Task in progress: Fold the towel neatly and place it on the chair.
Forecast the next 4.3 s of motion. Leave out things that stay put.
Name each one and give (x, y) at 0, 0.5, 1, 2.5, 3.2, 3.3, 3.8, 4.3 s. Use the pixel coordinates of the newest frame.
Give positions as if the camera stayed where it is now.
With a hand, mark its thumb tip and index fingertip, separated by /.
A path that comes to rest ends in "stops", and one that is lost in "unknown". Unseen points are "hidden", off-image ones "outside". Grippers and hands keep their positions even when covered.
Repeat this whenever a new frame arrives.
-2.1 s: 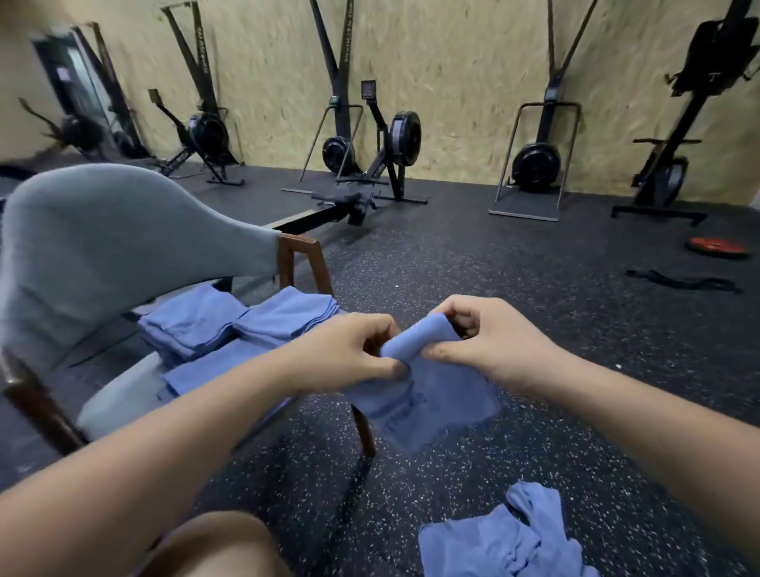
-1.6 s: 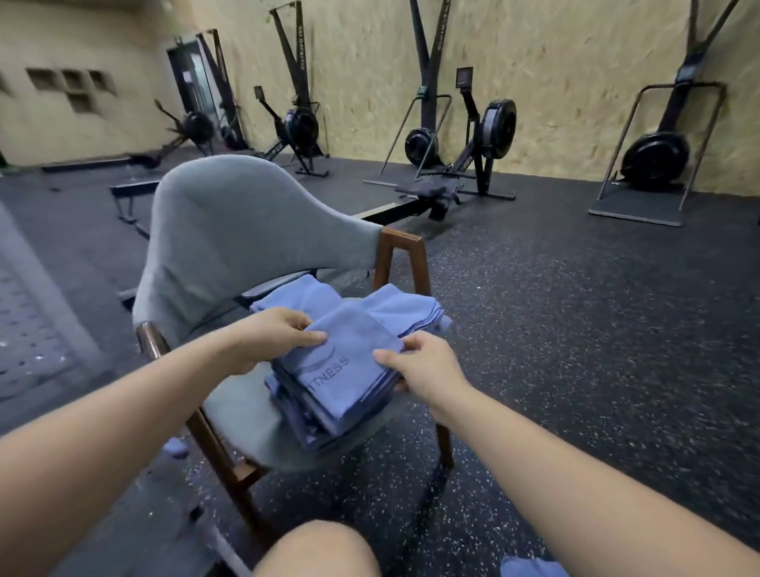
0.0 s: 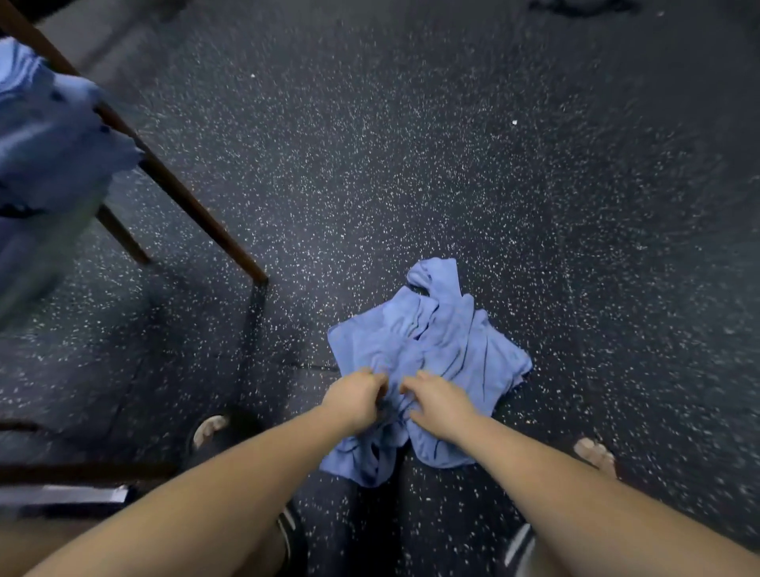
blue towel with YOGA lettering: (394, 363) (383, 365) (405, 316) (432, 148) (358, 184) (370, 220) (406, 163) (379, 147)
left hand: (375, 406)/(375, 394) (368, 375)/(362, 356) (412, 240)/(386, 206) outside outside outside outside outside
right hand: (413, 409)/(406, 393) (393, 381)/(391, 362) (403, 256)/(409, 252) (645, 45)/(669, 68) (402, 161)/(431, 132) (382, 162)/(423, 147) (476, 163)/(488, 170) (549, 82)/outside

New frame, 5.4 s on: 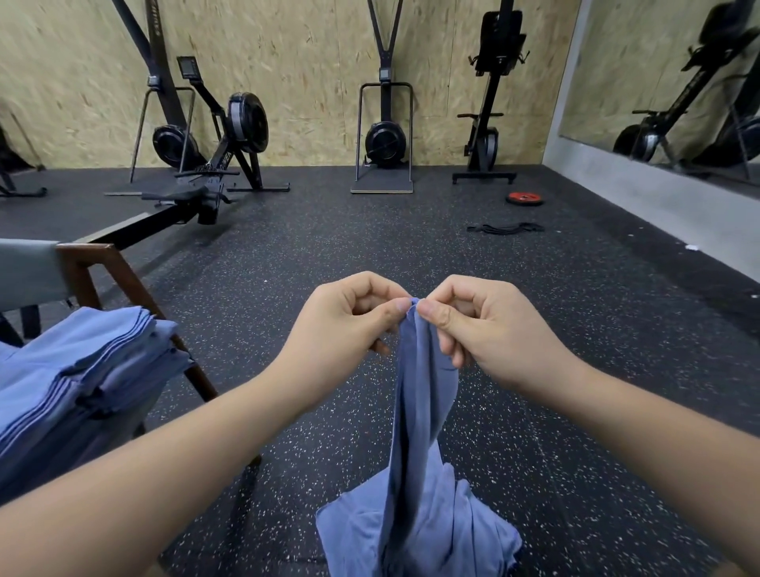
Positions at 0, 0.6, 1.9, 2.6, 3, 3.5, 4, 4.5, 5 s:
blue towel with YOGA lettering: (418, 404) (423, 421) (413, 415) (430, 389) (431, 384) (435, 403) (439, 397) (432, 387) (428, 364)
left hand: (406, 303)/(406, 306) (413, 322)/(409, 311) (402, 332)/(407, 322) (397, 400)/(394, 387) (397, 387)/(412, 359) (434, 373)/(408, 349) (439, 376)/(423, 370) (412, 393)/(394, 402) (381, 345)/(377, 341)
right hand: (428, 307)/(431, 324) (426, 307)/(427, 323) (415, 361)/(414, 313) (463, 285)/(462, 292) (473, 267)/(472, 278) (444, 289)/(442, 295) (453, 279)/(453, 288) (480, 269)/(477, 275) (484, 297)/(473, 294)

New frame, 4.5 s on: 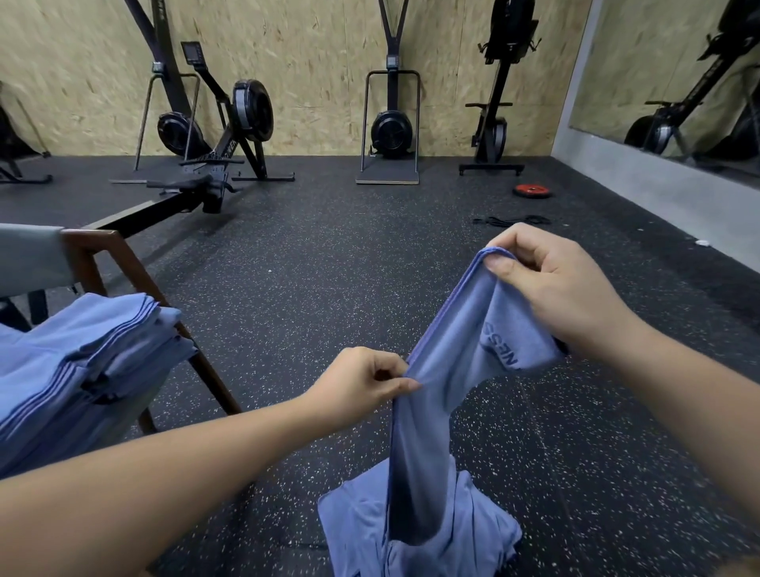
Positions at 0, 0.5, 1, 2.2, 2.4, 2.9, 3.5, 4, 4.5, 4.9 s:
blue towel with YOGA lettering: (437, 378) (433, 355) (419, 400) (431, 360) (429, 351) (426, 361) (423, 364) (418, 365) (397, 469) (410, 431)
left hand: (416, 384)/(398, 392) (386, 336)/(381, 332) (408, 345)/(394, 327) (371, 362)/(365, 368) (340, 345)/(337, 354) (329, 344)/(295, 355) (313, 334)/(304, 338) (312, 316)/(292, 341) (352, 361)/(338, 370) (394, 352)/(374, 362)
right hand: (488, 259)/(486, 265) (492, 288)/(480, 286) (426, 337)/(429, 346) (492, 294)/(494, 306) (510, 306)/(512, 317) (521, 326)/(528, 340) (521, 340)/(534, 353) (511, 345)/(518, 355) (455, 393)/(452, 380) (415, 374)/(414, 358)

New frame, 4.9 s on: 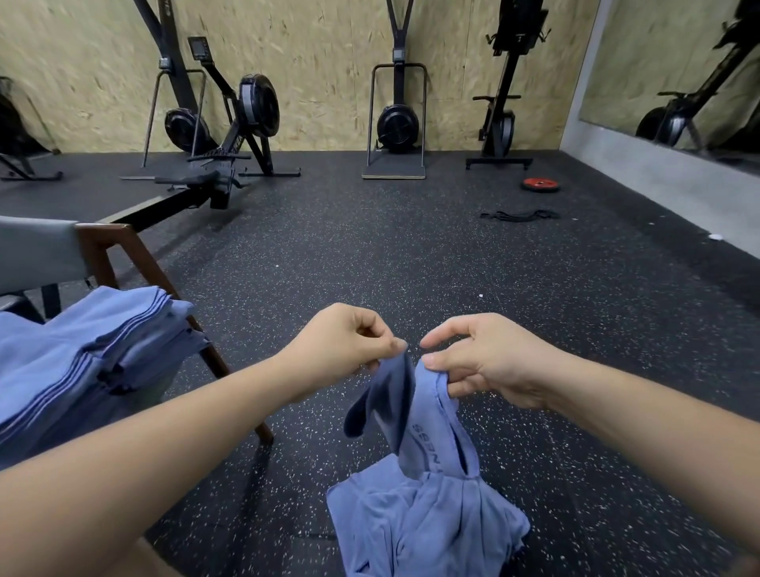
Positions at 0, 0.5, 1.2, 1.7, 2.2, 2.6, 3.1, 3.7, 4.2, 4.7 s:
blue towel with YOGA lettering: (422, 422) (408, 409) (439, 409) (443, 402) (415, 381) (407, 395) (394, 426) (441, 339) (448, 331) (461, 324)
left hand: (405, 344)/(385, 354) (419, 343)/(418, 340) (412, 342)/(416, 350) (409, 344)/(390, 353) (395, 352)/(365, 341) (392, 335)/(371, 307) (424, 349)/(408, 310) (386, 368)/(377, 367) (363, 342)/(352, 323) (360, 349)/(327, 344)
right hand: (426, 365)/(425, 350) (431, 365)/(413, 340) (434, 328)/(441, 332) (447, 327)/(452, 330) (457, 332)/(466, 337) (467, 337)/(472, 337) (402, 364)/(422, 367) (490, 266)/(489, 267) (532, 260)/(527, 261) (544, 251)/(537, 257)

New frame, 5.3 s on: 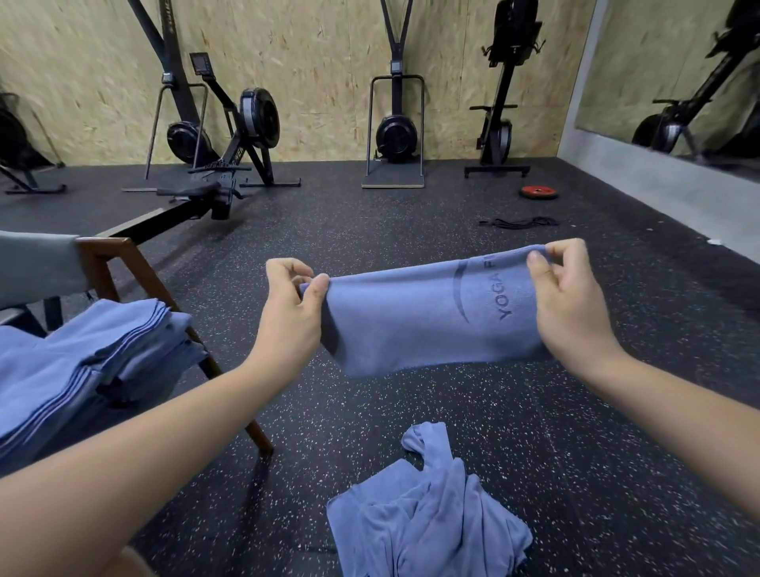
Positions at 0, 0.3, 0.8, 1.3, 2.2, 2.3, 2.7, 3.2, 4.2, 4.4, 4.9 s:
blue towel with YOGA lettering: (430, 313) (427, 318) (421, 354) (418, 371) (396, 360) (397, 359) (409, 395) (349, 348) outside outside outside
left hand: (321, 273)/(309, 272) (316, 261)/(304, 250) (350, 280)/(325, 263) (412, 312)/(387, 276) (372, 314)/(370, 264) (364, 318)/(365, 268) (414, 362)/(402, 328) (319, 301)/(312, 298) outside outside outside
right hand: (535, 253)/(540, 262) (530, 252)/(529, 276) (488, 276)/(498, 293) (423, 310)/(437, 319) (430, 366)/(424, 326) (436, 353)/(431, 328) (403, 362)/(404, 337) (397, 342)/(405, 321) (55, 317)/(60, 308) outside/(0, 318) outside/(6, 315)

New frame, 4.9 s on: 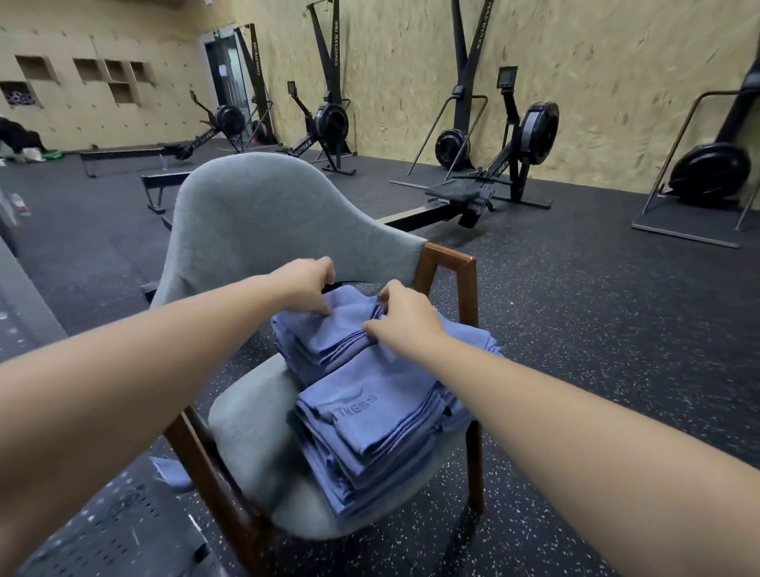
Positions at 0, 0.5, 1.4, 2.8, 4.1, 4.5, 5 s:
blue towel with YOGA lettering: (338, 319) (360, 323) stops
left hand: (326, 315)/(325, 284) (565, 412)/(567, 398) outside outside outside outside outside
right hand: (372, 325)/(384, 307) (601, 418)/(603, 402) outside outside outside outside outside

